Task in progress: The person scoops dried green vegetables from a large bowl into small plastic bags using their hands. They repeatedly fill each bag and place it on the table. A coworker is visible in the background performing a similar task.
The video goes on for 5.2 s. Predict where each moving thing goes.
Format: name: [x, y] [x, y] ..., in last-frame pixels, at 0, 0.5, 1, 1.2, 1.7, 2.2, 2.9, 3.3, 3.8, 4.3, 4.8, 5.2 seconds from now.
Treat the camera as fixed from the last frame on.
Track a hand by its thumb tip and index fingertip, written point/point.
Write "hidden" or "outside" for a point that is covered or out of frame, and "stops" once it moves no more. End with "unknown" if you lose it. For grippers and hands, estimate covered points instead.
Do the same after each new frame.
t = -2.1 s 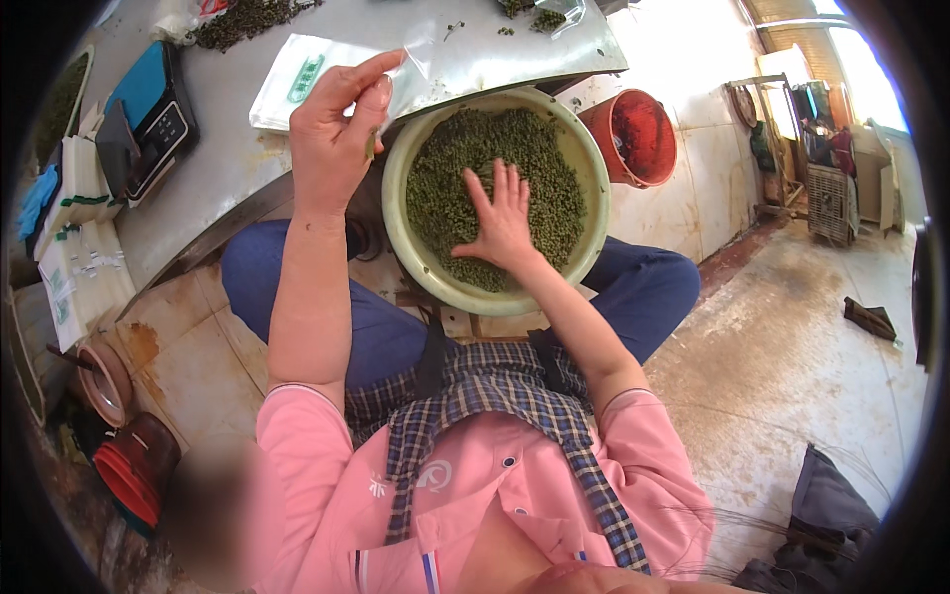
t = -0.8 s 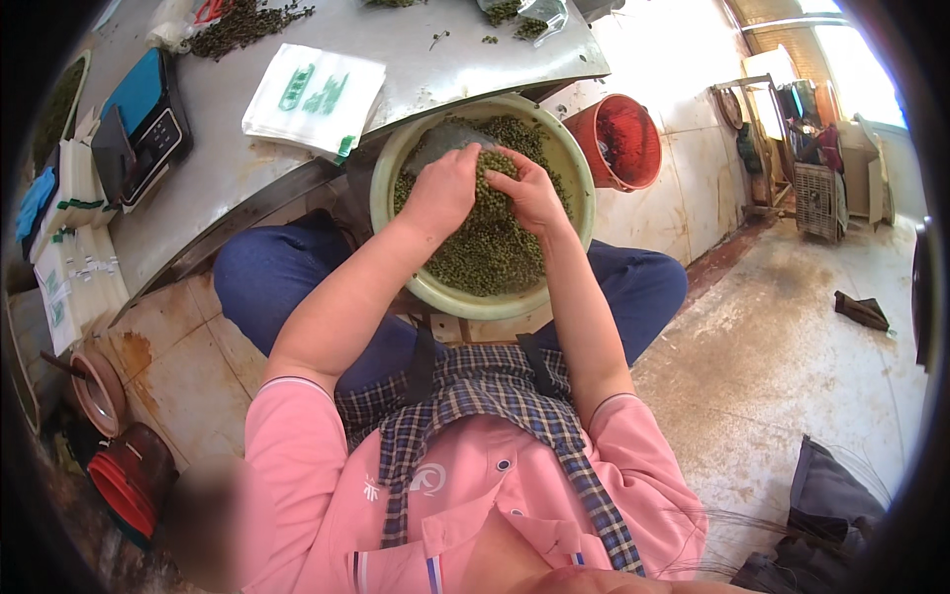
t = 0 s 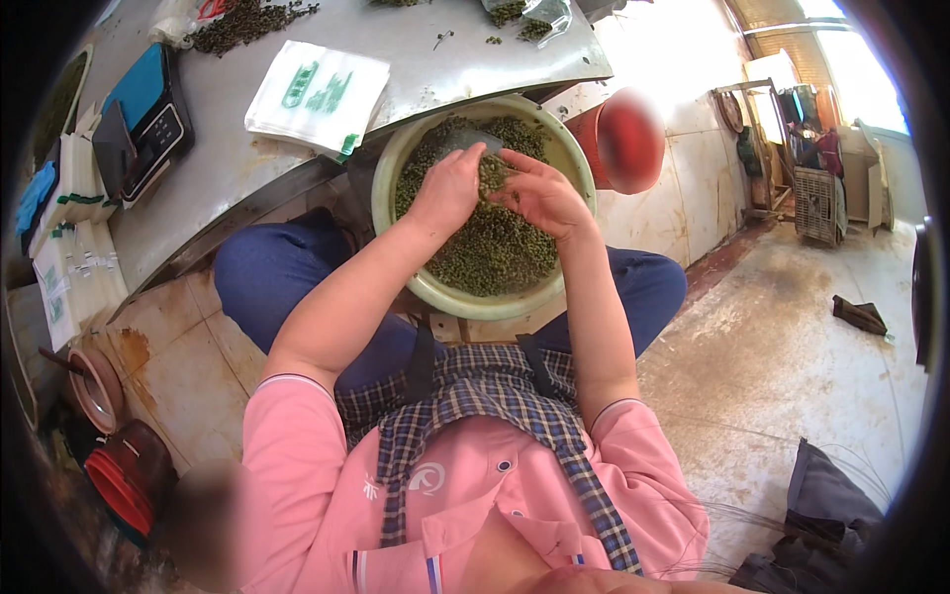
small clear plastic bag: [466, 146] [478, 155] [484, 158] [485, 157] [493, 163] [493, 165] [492, 166] [486, 152] [492, 168] [491, 143] stops
left hand: [471, 172]/[483, 148] [490, 180]/[502, 160] [472, 181]/[484, 142] [479, 182]/[485, 148] [476, 185]/[489, 147] [477, 182]/[487, 146] [485, 188]/[489, 141] [480, 188]/[477, 145] [473, 186]/[474, 155] [488, 175]/[483, 142] [486, 172]/[484, 134] [485, 173]/[484, 133]
right hand: [505, 175]/[494, 156] [499, 179]/[508, 157] [507, 181]/[513, 172] [492, 224]/[497, 213] [513, 174]/[522, 150] [540, 164]/[542, 148] [495, 205]/[495, 159] [509, 169]/[503, 159] [526, 182]/[527, 175] [488, 219]/[491, 205] [569, 177]/[563, 158] [547, 173]/[550, 130]

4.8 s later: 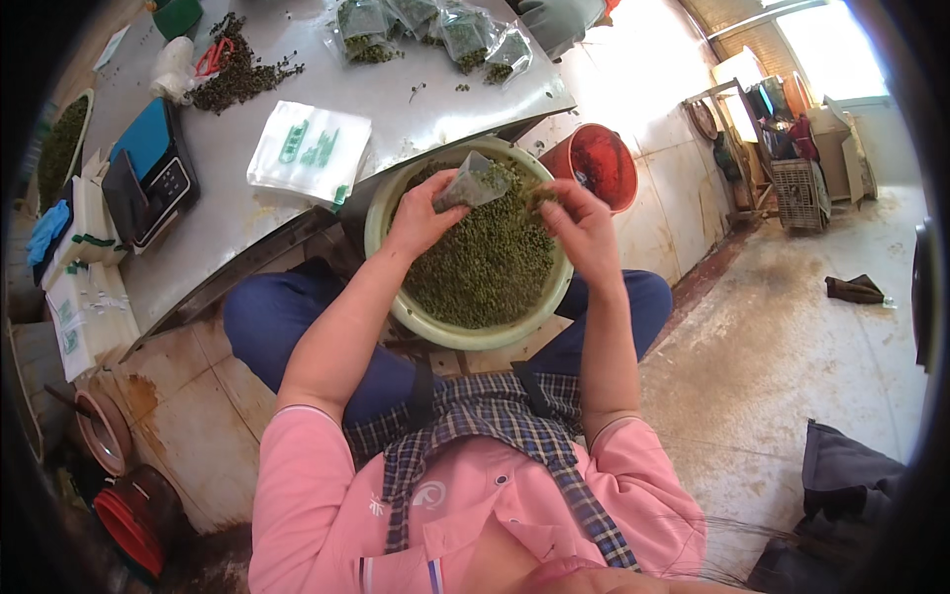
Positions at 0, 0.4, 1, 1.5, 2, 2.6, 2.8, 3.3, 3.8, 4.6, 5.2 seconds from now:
small clear plastic bag: [473, 183] [474, 187] [475, 194] [477, 193] outside outside outside outside hidden hidden hidden
small clear plastic bag: hidden hidden hidden hidden hidden [339, 144] [365, 155] [420, 196] [453, 204] [432, 209] [441, 220]
left hand: [467, 212]/[462, 176] [466, 213]/[461, 175] [478, 219]/[475, 182] [477, 223]/[473, 178] [365, 173]/[354, 138] [339, 165]/[339, 152] [366, 172]/[368, 129] [419, 203]/[420, 191] [455, 206]/[457, 201] [461, 224]/[467, 199] [470, 227]/[476, 210]
right hand: [540, 207]/[534, 190] [518, 205]/[518, 166] [517, 206]/[528, 172] [497, 242]/[495, 194] [503, 11]/outside [461, 294]/[458, 267] [462, 302]/[449, 254] [474, 268]/[474, 247] [493, 211]/[493, 193] [480, 222]/[483, 194] [485, 219]/[484, 203]

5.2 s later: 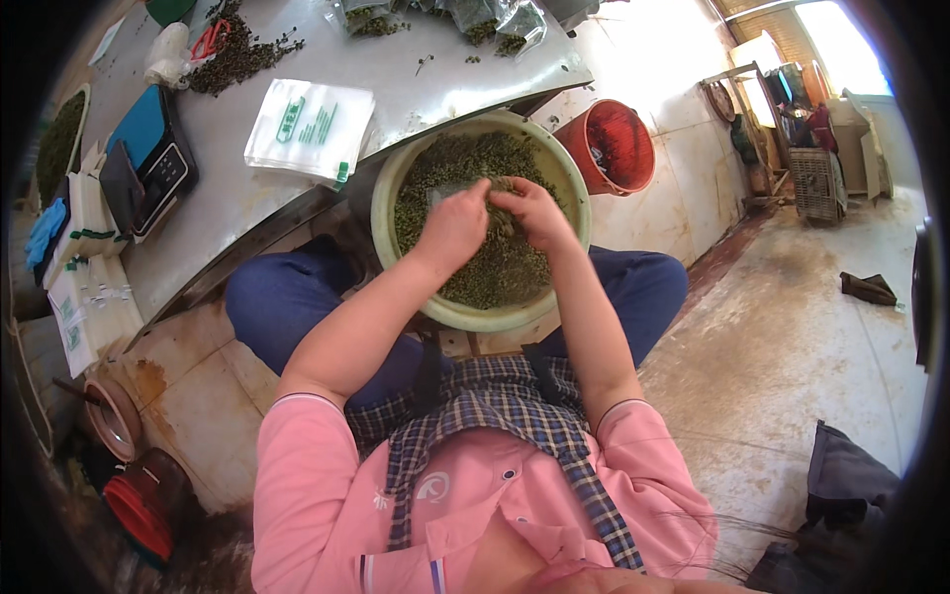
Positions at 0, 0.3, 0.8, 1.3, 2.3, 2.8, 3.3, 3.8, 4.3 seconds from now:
small clear plastic bag: [448, 198] [466, 194] [481, 178] [485, 183] [498, 123] hidden hidden hidden hidden
small clear plastic bag: hidden hidden hidden hidden hidden [319, 117] [317, 111] [430, 179] [428, 180]
left hand: [479, 205]/[485, 187] [491, 209]/[499, 183] [470, 201]/[471, 165] [469, 201]/[473, 163] [458, 181]/[440, 119] [338, 139]/[338, 130] [332, 131]/[327, 125] [416, 170]/[421, 150] [422, 178]/[424, 167]
right hand: [494, 196]/[493, 179] [490, 203]/[499, 175] [520, 204]/[526, 196] [528, 205]/[529, 184] [526, 123]/[520, 115] [440, 106]/[439, 102] [484, 295]/[470, 254] [486, 231]/[486, 207] [480, 227]/[482, 208]

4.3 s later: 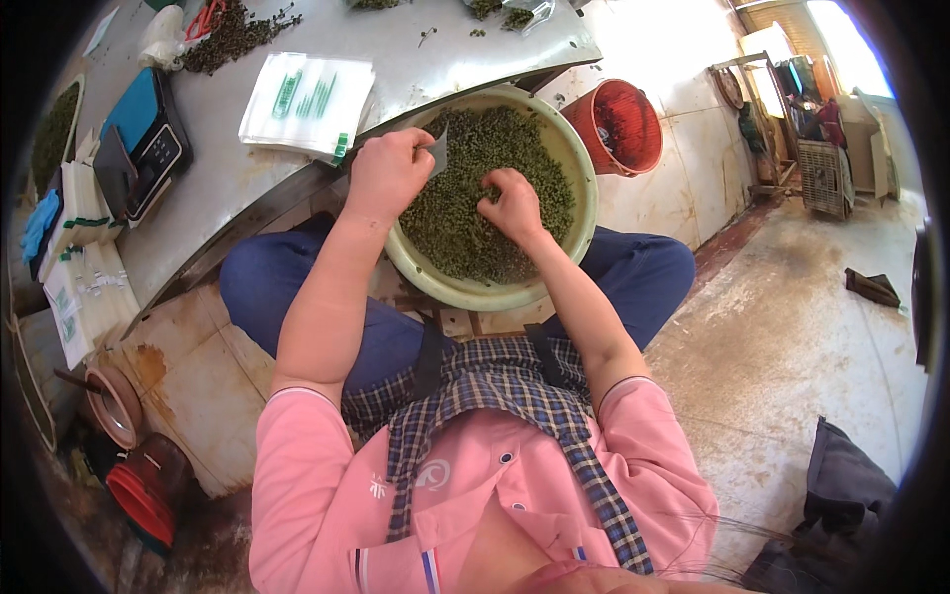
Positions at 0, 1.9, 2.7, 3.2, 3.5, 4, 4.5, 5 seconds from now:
small clear plastic bag: [433, 154] [457, 168] [497, 159] [492, 157] [495, 161] [505, 163] [497, 123] hidden
left hand: [427, 152]/[430, 141] [498, 194]/[506, 163] [479, 185]/[484, 144] [478, 180]/[481, 139] [482, 182]/[487, 140] [494, 189]/[496, 143] [481, 162]/[474, 111] [344, 113]/[345, 99]
right hand: [486, 204]/[488, 185] [496, 179]/[501, 165] [520, 181]/[520, 170] [542, 175]/[543, 165] [528, 178]/[531, 147] [538, 210]/[529, 162] [529, 126]/[522, 110] [490, 115]/[483, 80]

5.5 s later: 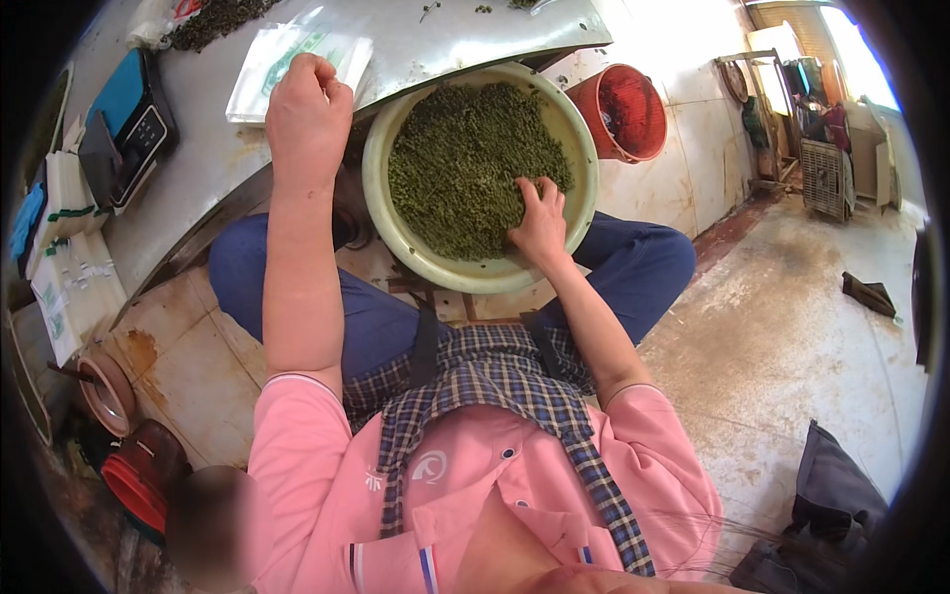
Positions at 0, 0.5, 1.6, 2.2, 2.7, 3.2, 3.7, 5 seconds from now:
small clear plastic bag: [309, 49] [371, 62] [464, 143] [468, 149] [438, 122] [447, 121] [501, 141] [481, 116]
left hand: [333, 81]/[327, 67] [366, 75]/[368, 52] [453, 130]/[453, 129] [457, 136]/[464, 109] [467, 151]/[476, 114] [471, 155]/[484, 118] [493, 168]/[500, 113] [469, 142]/[468, 110]
right hand: [516, 229]/[519, 180] [501, 216]/[539, 137] [517, 146]/[533, 119] [482, 149]/[486, 116] [491, 155]/[488, 115] [498, 145]/[491, 125] [505, 146]/[502, 138] [533, 157]/[532, 121]

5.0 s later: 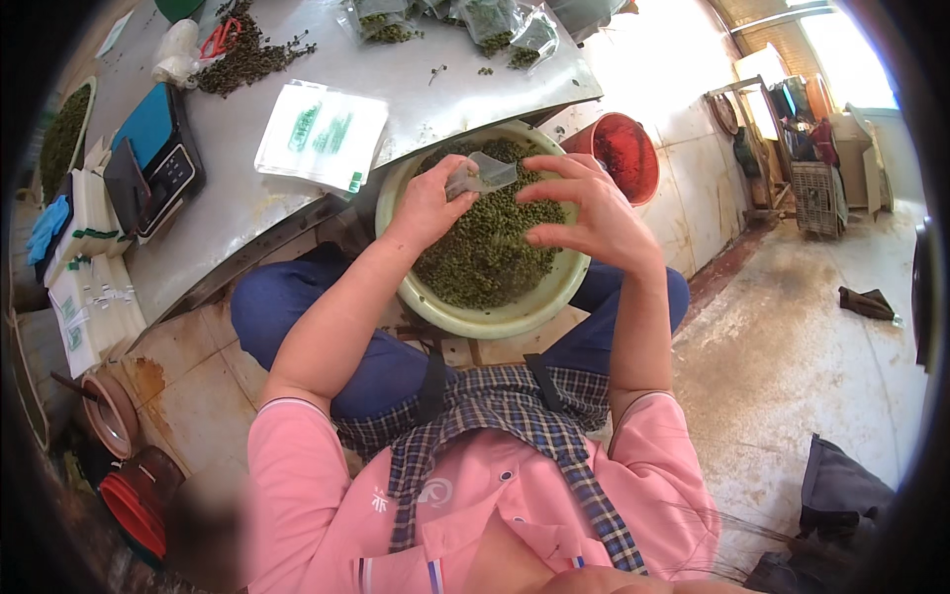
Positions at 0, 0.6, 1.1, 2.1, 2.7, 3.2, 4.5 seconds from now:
small clear plastic bag: [484, 174] [516, 16] hidden hidden hidden hidden hidden
small clear plastic bag: hidden hidden [349, 119] [446, 182] [460, 190] [445, 177] [487, 198]
left hand: [473, 198]/[472, 169] [367, 144]/[361, 114] [362, 146]/[357, 134] [441, 184]/[443, 176] [461, 186]/[464, 183] [469, 197]/[472, 171] [467, 210]/[483, 167]
right hand: [531, 214]/[530, 181] outside [492, 233]/[517, 194] [522, 209]/[531, 181] [503, 206]/[497, 160] [490, 206]/[494, 174] [505, 204]/[503, 191]

